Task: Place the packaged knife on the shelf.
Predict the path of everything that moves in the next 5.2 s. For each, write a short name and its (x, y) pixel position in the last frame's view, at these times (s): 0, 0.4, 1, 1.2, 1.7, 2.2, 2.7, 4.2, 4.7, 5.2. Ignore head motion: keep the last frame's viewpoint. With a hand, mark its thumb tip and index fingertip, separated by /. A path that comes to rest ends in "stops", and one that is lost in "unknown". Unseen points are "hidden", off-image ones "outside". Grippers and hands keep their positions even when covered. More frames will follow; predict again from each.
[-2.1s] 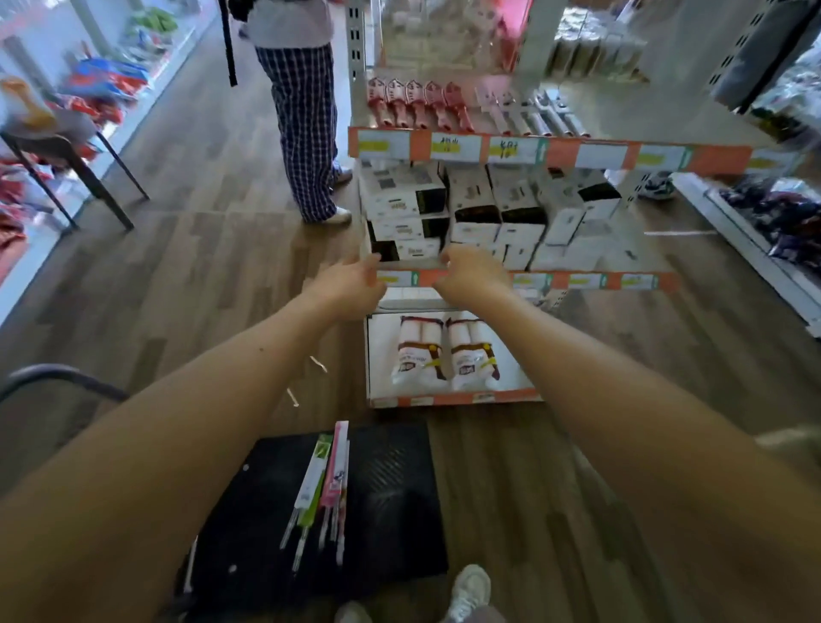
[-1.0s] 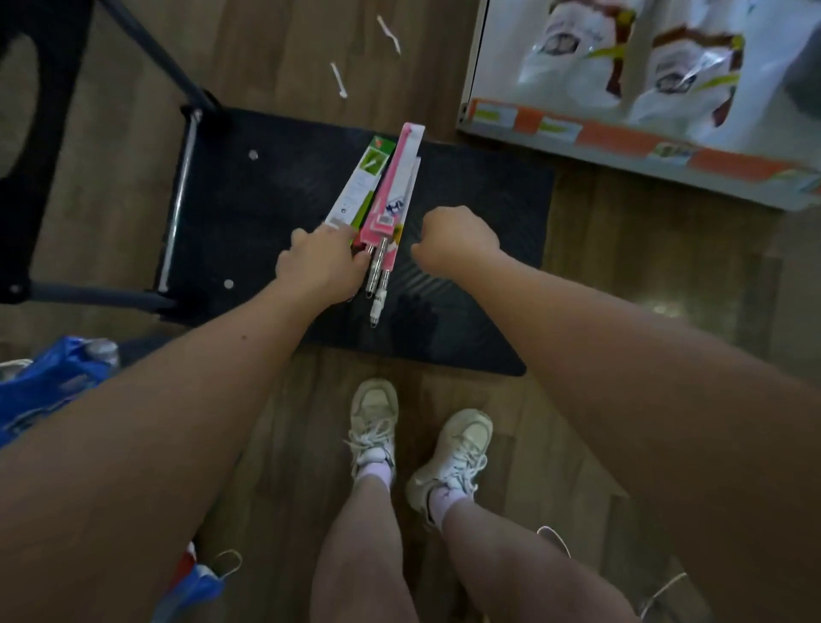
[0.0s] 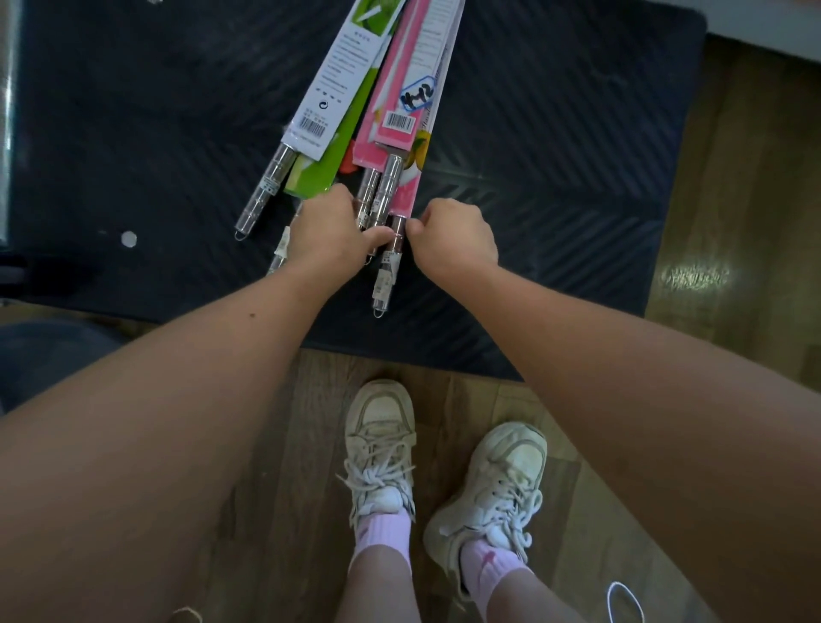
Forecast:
pink packaged knife with fruit picture: (372, 135) (369, 136) (384, 129) (395, 128) outside hidden hidden hidden hidden hidden
pink packaged knife with barcode: (405, 109) (403, 114) (423, 112) (430, 114) outside hidden hidden hidden hidden hidden
left hand: (393, 224)/(355, 206) (387, 220)/(364, 215) (394, 221)/(388, 229) (402, 226)/(401, 226) (445, 141)/(425, 137) unknown
right hand: (412, 214)/(417, 231) (371, 189)/(402, 206) (385, 187)/(400, 182) (402, 197)/(418, 203) (482, 119)/(493, 141) unknown

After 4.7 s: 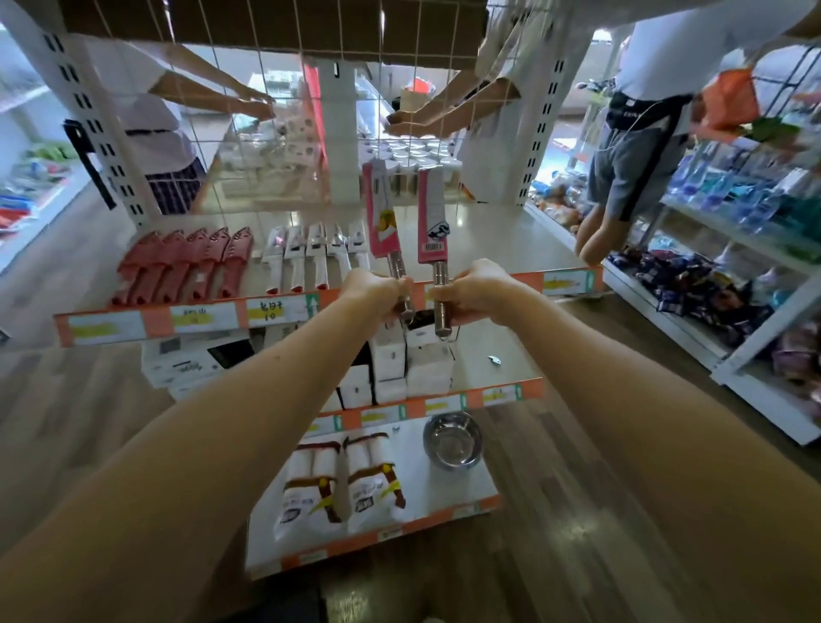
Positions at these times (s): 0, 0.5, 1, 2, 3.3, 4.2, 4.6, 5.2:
pink packaged knife with fruit picture: (386, 244) (400, 217) (394, 226) (411, 234) (406, 236) (403, 238) (402, 239) (396, 243)
pink packaged knife with barcode: (435, 251) (435, 222) (413, 231) (429, 240) (424, 238) (422, 237) (422, 237) (417, 242)
left hand: (411, 279)/(403, 290) (420, 248)/(412, 257) (412, 257)/(403, 264) (432, 258)/(417, 267) (377, 264)/(371, 259) (427, 257)/(415, 245) (426, 253)/(414, 247) (346, 290)/(347, 284)
right hand: (426, 290)/(439, 298) (441, 251)/(447, 255) (414, 256)/(424, 264) (430, 262)/(440, 266) (415, 246)/(415, 240) (419, 253)/(424, 244) (419, 248)/(425, 243) (400, 272)/(399, 264)

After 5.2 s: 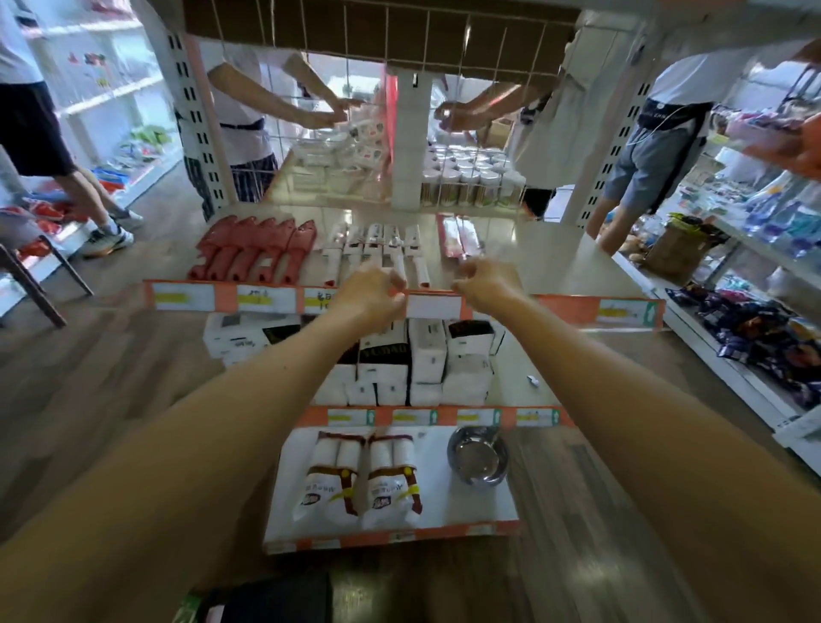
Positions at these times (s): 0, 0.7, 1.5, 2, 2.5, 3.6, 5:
pink packaged knife with labelled handle: hidden outside outside outside outside (227, 564) (460, 332)
white and green packaged knife with barcode: hidden outside outside outside outside outside (390, 369)
left hand: (402, 288)/(404, 283) (204, 512)/(216, 485) outside outside outside outside (375, 421)/(375, 439)
right hand: (456, 278)/(455, 270) (259, 510)/(282, 479) outside outside outside outside (434, 419)/(454, 421)

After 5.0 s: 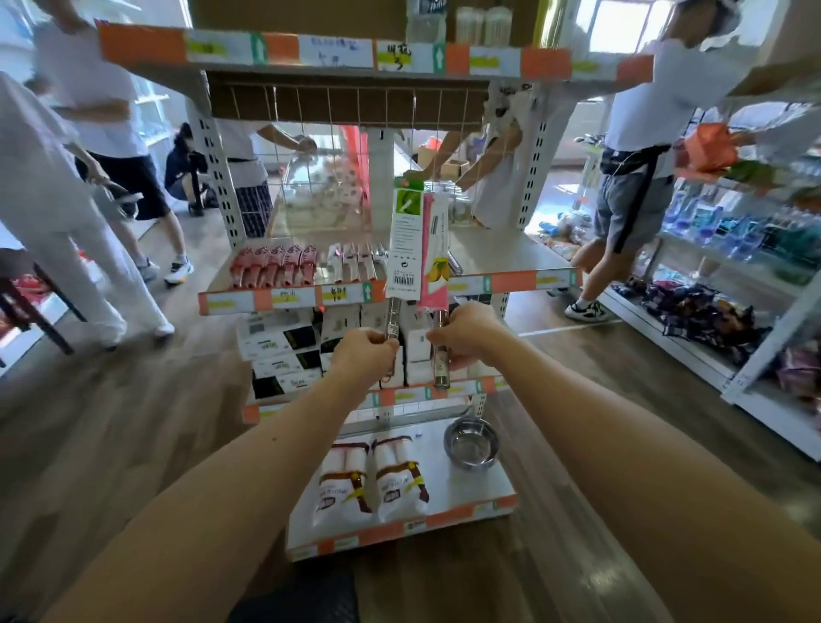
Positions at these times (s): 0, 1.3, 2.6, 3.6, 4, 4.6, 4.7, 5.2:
pink packaged knife with labelled handle: (437, 288) (495, 240) (543, 245) (514, 243) (467, 246) (461, 255) stops
white and green packaged knife with barcode: (403, 280) (464, 236) (504, 247) (497, 247) stops
left hand: (393, 339)/(394, 352) (481, 259)/(482, 263) (516, 259)/(510, 265) (496, 241)/(477, 250) (450, 237)/(440, 247) (442, 240)/(436, 248) stops
right hand: (429, 331)/(442, 336) (500, 254)/(508, 259) (543, 252)/(556, 253) (519, 251)/(529, 250) (475, 256)/(485, 253) (468, 263)/(477, 259) stops

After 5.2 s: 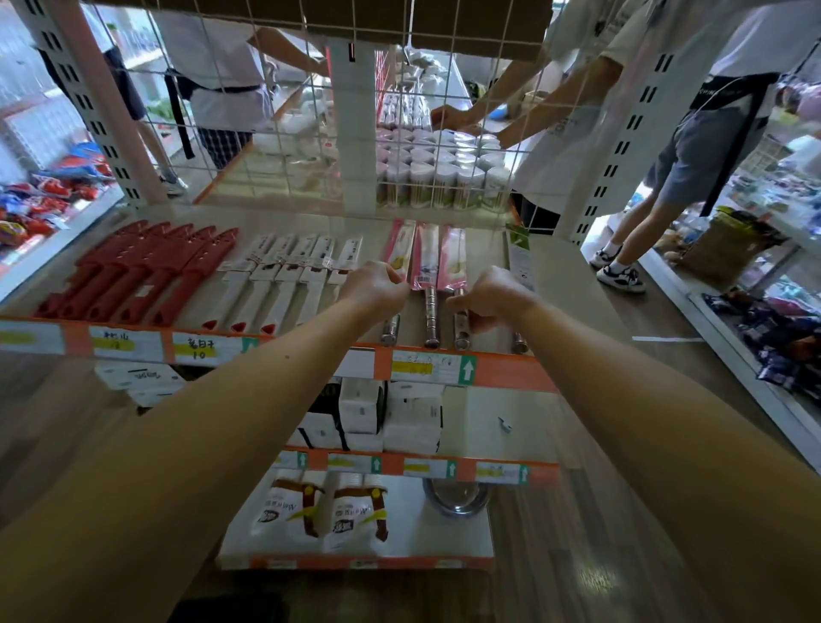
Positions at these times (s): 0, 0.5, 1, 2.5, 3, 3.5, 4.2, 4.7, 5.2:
green packaged knife: hidden hidden hidden outside outside outside outside outside (26, 602)
left hand: (404, 278)/(404, 281) (403, 284)/(402, 282) (405, 307)/(403, 300) outside outside outside outside outside outside
right hand: (448, 304)/(465, 305) (451, 301)/(472, 307) (451, 317)/(464, 318) (66, 585)/(124, 549) outside outside outside outside outside/(128, 601)

